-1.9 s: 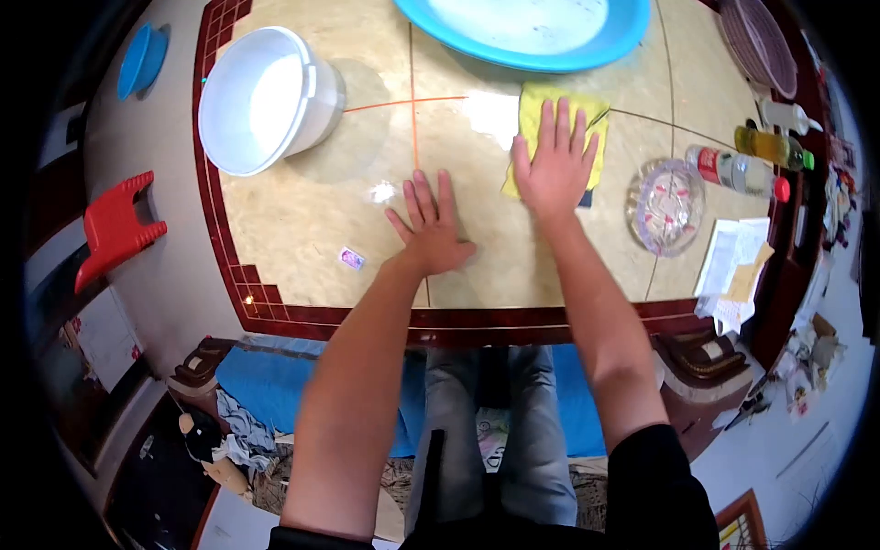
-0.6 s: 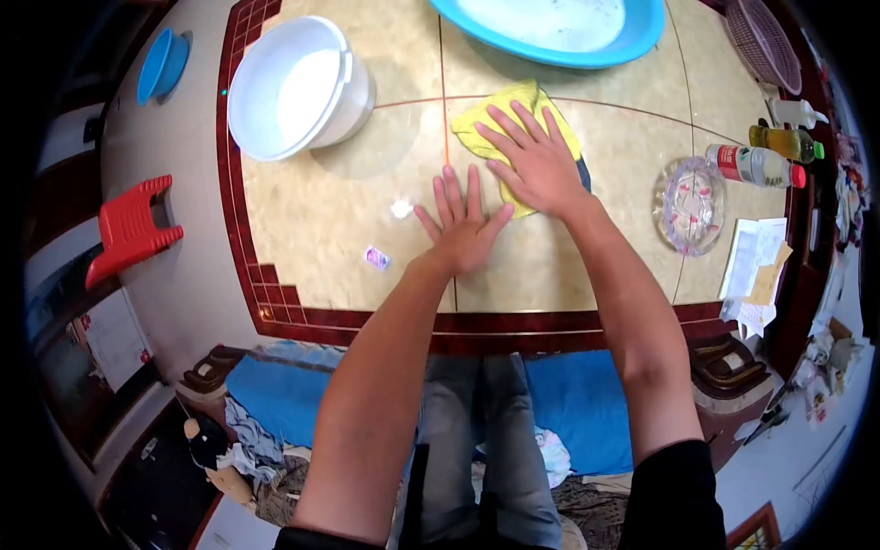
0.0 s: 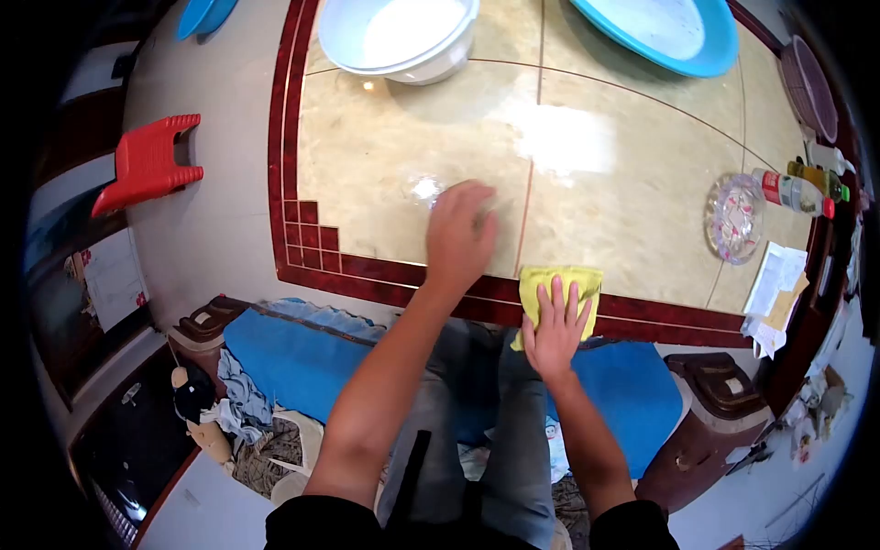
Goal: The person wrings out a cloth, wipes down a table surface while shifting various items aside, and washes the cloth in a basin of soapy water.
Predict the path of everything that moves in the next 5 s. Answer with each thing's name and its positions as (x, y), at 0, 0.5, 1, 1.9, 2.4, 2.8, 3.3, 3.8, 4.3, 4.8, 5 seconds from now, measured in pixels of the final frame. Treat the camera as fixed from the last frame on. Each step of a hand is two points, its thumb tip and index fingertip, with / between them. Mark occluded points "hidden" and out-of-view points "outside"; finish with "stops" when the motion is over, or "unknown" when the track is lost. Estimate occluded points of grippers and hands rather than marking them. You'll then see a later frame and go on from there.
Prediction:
yellow cleaning cloth: (558, 302) (547, 223) (550, 220) (559, 216) (628, 140) (424, 153) (447, 139) (588, 258) (332, 189) (616, 279) (567, 292)
small clear container with purple top: (444, 209) (445, 212) (489, 200) (707, 223) stops
left hand: (489, 218)/(476, 187) (450, 225)/(430, 197) (492, 213)/(477, 183) (349, 233)/(312, 217) (346, 239)/(294, 251) (307, 229)/(295, 253) (301, 232)/(294, 251) (307, 230)/(297, 252) (293, 236)/(300, 249) (302, 229)/(298, 249) (305, 229)/(301, 249)
right hand: (529, 320)/(544, 289) (507, 237)/(530, 193) (499, 241)/(530, 182) (504, 240)/(533, 184) (599, 120)/(636, 98) (386, 155)/(407, 116) (425, 164)/(418, 119) (575, 243)/(616, 240) (316, 219)/(304, 184) (596, 281)/(624, 259) (544, 289)/(581, 272)

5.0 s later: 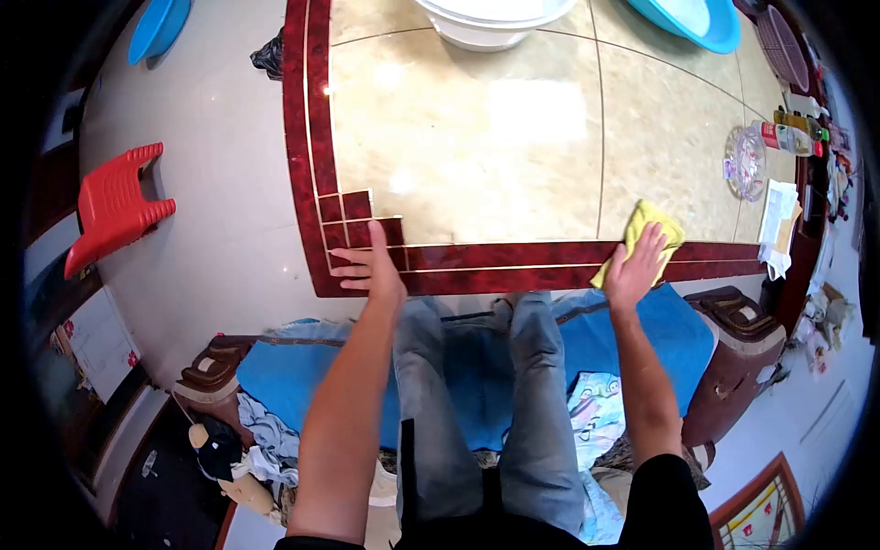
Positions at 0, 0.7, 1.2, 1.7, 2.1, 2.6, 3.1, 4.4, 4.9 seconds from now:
yellow cleaning cloth: (643, 243) (308, 221) (308, 237) (423, 227) (355, 214) (275, 88) (305, 111) (422, 225) (345, 286)
left hand: (359, 225)/(339, 254) (295, 295)/(270, 282) (272, 273)/(268, 267) (353, 249)/(295, 231) (359, 259)/(292, 225) (361, 260)/(297, 228) (362, 258)/(293, 227) (235, 270)/(269, 245) (230, 307)/(251, 274)
right hand: (622, 245)/(652, 223) (280, 246)/(277, 230) (286, 257)/(298, 259) (414, 250)/(426, 227) (350, 246)/(326, 218) (266, 109)/(257, 92) (300, 132)/(282, 100) (415, 240)/(405, 202) (319, 319)/(314, 311)

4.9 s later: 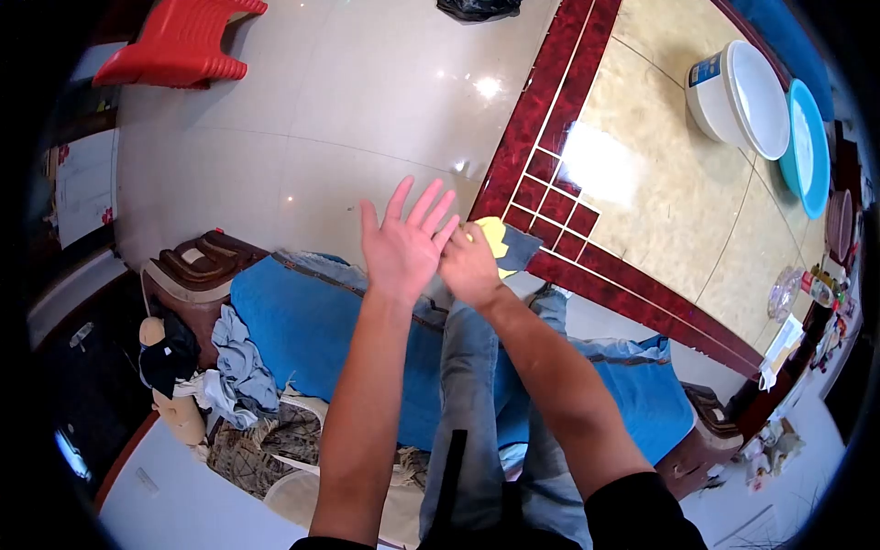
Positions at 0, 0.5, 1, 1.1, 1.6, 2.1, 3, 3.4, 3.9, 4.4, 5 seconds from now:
yellow cleaning cloth: (498, 246) (658, 209) (654, 195) (654, 169) (608, 18) (627, 5) (678, 212) (649, 38) (617, 57) (723, 195) (725, 201)
left hand: (363, 199)/(414, 176) (546, 129)/(501, 104) (593, 127)/(511, 74) (591, 127)/(511, 74) (590, 130)/(514, 76) (592, 129)/(512, 77) (592, 127)/(514, 75) (591, 129)/(511, 76) (594, 128)/(514, 75) (589, 128)/(517, 69) (746, 99)/(716, 80)
right hand: (443, 268)/(441, 256) (655, 214)/(674, 191) (625, 206)/(649, 177) (624, 178)/(648, 149) (582, 24)/outside (609, 9)/outside (657, 222)/(676, 199) (631, 42)/(642, 20) (610, 81)/(601, 41) (710, 187)/(731, 172) unknown

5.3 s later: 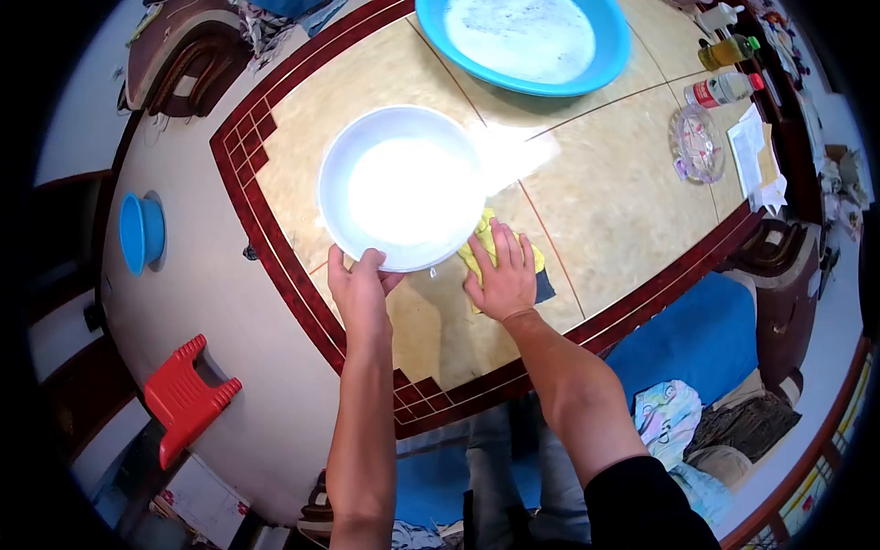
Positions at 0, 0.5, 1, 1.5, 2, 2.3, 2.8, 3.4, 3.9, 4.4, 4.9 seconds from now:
yellow cleaning cloth: (498, 256) (477, 238) (479, 241) (490, 248) (484, 249) (477, 247) (501, 139) (348, 286) (430, 138) (280, 207) (387, 102)
white plastic bucket: (401, 188) (589, 184) (637, 210) (619, 202) stops
left hand: (377, 252)/(360, 231) (547, 223)/(527, 196) (605, 230)/(586, 204) (307, 262)/(283, 259) (268, 277)/(279, 287) stops
right hand: (473, 272)/(473, 235) (472, 268)/(477, 237) (471, 273)/(477, 230) (475, 270)/(471, 230) (472, 271)/(468, 233) (471, 270)/(466, 234) (496, 143)/(512, 116) (354, 314)/(325, 295) (404, 143)/(423, 117) (288, 217)/(272, 208) (371, 111)/(386, 87)

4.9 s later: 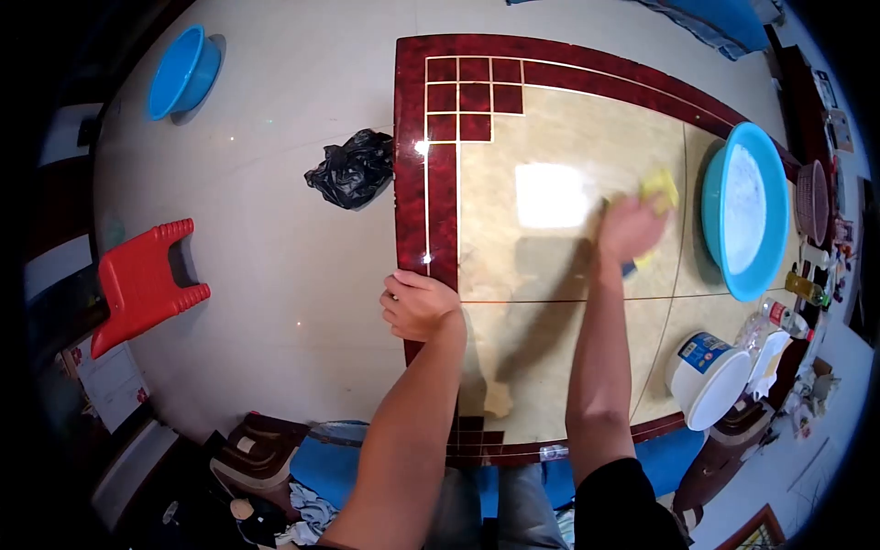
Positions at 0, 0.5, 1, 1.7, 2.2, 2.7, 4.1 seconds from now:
yellow cleaning cloth: (650, 206) (493, 189) (587, 70) (620, 78) (415, 192) (686, 104) (593, 371)
left hand: (398, 271)/(397, 283) (398, 273)/(395, 283) (398, 272)/(398, 284) (395, 273)/(393, 282) (396, 272)/(394, 281) (396, 271)/(394, 283) (345, 317)/(359, 302)
right hand: (631, 199)/(656, 190) (498, 207)/(482, 186) (560, 74)/(568, 79) (603, 91)/(625, 69) (410, 224)/(385, 200) (664, 88)/(693, 108) (578, 346)/(610, 357)

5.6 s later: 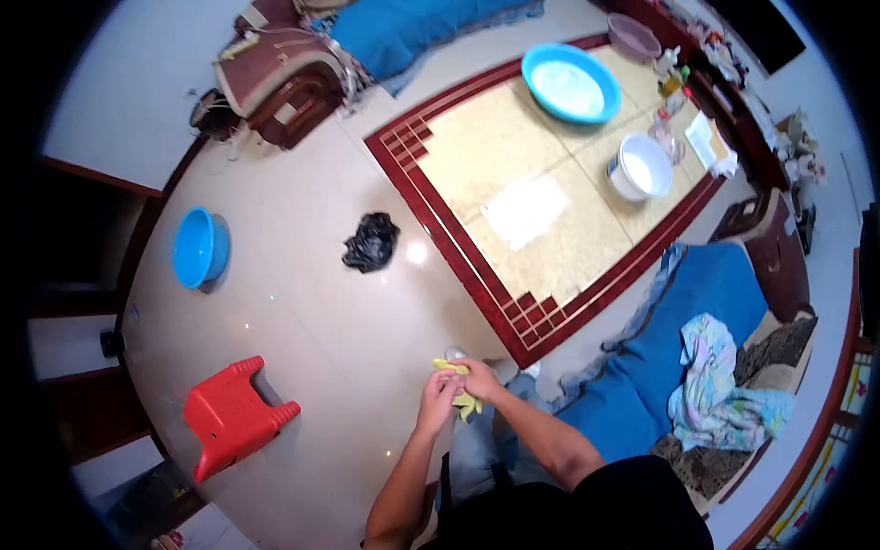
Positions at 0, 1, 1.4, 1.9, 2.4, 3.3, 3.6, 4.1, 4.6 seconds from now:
yellow cleaning cloth: (459, 386) (374, 396) (268, 252) (263, 129) (258, 52) outside outside outside (573, 36)
left hand: (455, 377)/(454, 371) (353, 407)/(364, 380) (259, 251)/(274, 249) (242, 128)/(258, 134) (241, 35)/(249, 42) outside outside outside (590, 30)/(584, 35)
right hand: (457, 378)/(452, 362) (364, 373)/(351, 356) (252, 225)/(254, 215) (263, 106)/(273, 104) (282, 51)/(292, 47) (397, 7)/(405, 11) outside (510, 9)/(525, 26) (558, 35)/(561, 52)

